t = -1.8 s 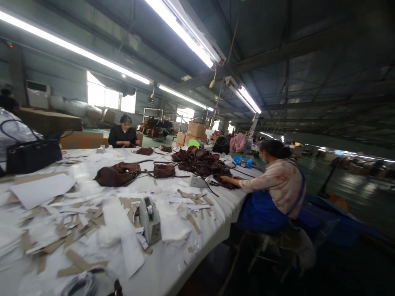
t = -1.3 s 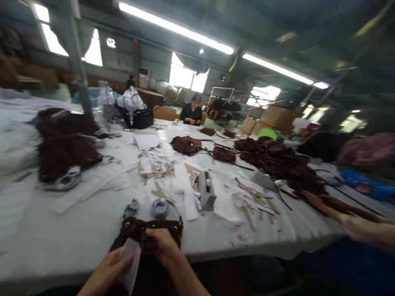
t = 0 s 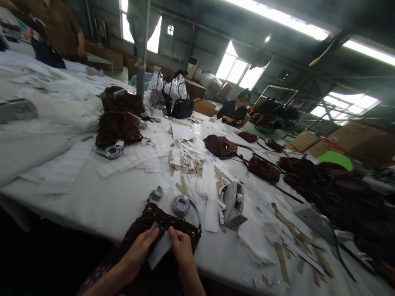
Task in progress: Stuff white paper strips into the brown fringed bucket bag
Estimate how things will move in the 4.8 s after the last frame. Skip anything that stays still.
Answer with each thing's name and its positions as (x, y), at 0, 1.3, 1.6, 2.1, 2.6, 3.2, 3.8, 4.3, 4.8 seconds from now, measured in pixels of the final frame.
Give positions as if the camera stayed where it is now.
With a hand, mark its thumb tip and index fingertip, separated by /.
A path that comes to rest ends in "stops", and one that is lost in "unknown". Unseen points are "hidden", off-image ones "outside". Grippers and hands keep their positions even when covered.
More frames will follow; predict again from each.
brown fringed bucket bag: (164, 243) (160, 248) (159, 248) (159, 247) stops
short white paper strip: (160, 247) (159, 257) (162, 257) (158, 247) (157, 243) (151, 245) (151, 240) (149, 244) (153, 242)
left hand: (162, 230)/(165, 233) (159, 239)/(164, 242) (159, 232)/(164, 240) (157, 233)/(158, 234) (156, 237)/(160, 237) (155, 236)/(155, 239) (154, 239)/(157, 231) (150, 243)/(154, 235) (150, 257)/(159, 240)
right hand: (169, 226)/(164, 237) (174, 227)/(164, 235) (167, 243)/(164, 248) (165, 237)/(164, 244) (161, 241)/(160, 242) (157, 237)/(158, 235) (157, 231)/(156, 242) (155, 232)/(156, 243) (159, 228)/(158, 244)

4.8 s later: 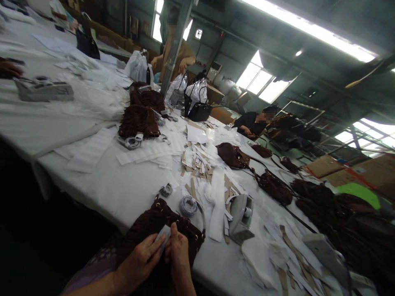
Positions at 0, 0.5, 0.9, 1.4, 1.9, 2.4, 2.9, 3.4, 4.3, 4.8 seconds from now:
left hand: (159, 251)/(169, 237) (170, 239)/(167, 247) (163, 238)/(161, 245) (165, 239)/(162, 247) (165, 239)/(162, 249) (166, 237)/(163, 246) (164, 238)/(163, 243) (162, 236)/(163, 244) (161, 237)/(158, 237) (160, 240)/(157, 246)
right hand: (171, 225)/(167, 241) (169, 229)/(166, 242) (212, 229)/(206, 235) (254, 226)/(249, 231) (253, 239)/(246, 244) (234, 245)/(229, 254) (165, 233)/(165, 245) (166, 232)/(168, 251) (165, 231)/(163, 241) (165, 233)/(160, 245)

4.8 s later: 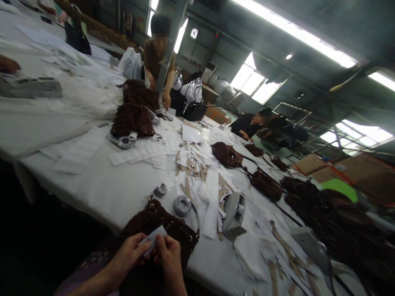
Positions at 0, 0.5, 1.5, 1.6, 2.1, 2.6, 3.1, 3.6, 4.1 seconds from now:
left hand: (153, 240)/(150, 246) (154, 240)/(151, 242) (153, 239)/(150, 240) (154, 240)/(151, 241) (153, 241)/(151, 241) (151, 238)/(149, 243) (153, 232)/(149, 242) (152, 230)/(151, 239) (156, 224)/(149, 238)
right hand: (158, 233)/(154, 244) (252, 224)/(245, 227) (240, 236)/(236, 247) (234, 240)/(229, 250) (154, 239)/(151, 248) (150, 236)/(152, 253) (154, 237)/(150, 255) (153, 242)/(150, 251) (183, 235)/(182, 233)

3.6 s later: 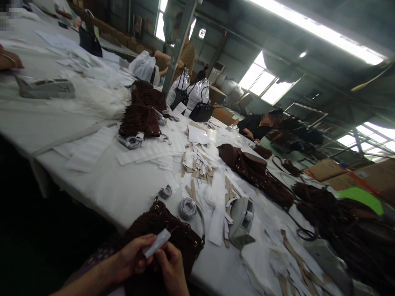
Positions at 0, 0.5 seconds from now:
right hand: (157, 248)/(154, 256) (189, 242)/(188, 239)

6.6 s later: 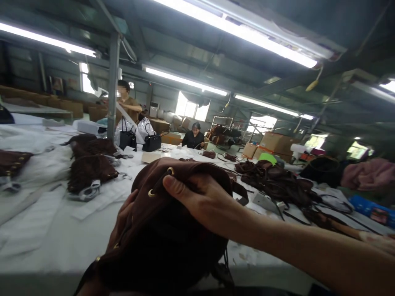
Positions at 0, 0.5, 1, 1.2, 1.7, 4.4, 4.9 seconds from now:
brown fringed bucket bag: (176, 226) (145, 252) (146, 250) (142, 243) (148, 239) (159, 227) (152, 232)
right hand: (167, 178)/(157, 181) (146, 197)/(146, 213) (182, 189)/(176, 202) (204, 202)/(197, 218) (186, 219)/(184, 225) (248, 238)/(250, 248) (201, 218)/(200, 217)

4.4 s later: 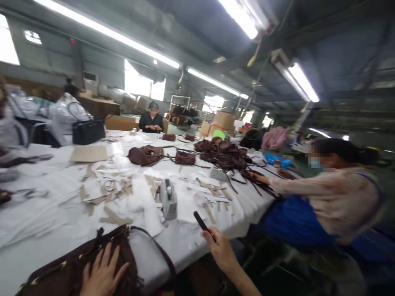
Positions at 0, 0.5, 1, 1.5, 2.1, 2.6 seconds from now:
brown fringed bucket bag: (83, 270) (85, 267) (87, 252) (81, 264) (76, 291) (78, 289)
long white paper strip: (146, 204) (146, 204) (146, 204) (146, 204) (140, 208) (143, 212)
right hand: (204, 231)/(205, 241) (158, 216)/(158, 214) (157, 211)/(157, 214) (151, 229)/(155, 222) (149, 231)/(154, 224) (162, 240)/(162, 243)

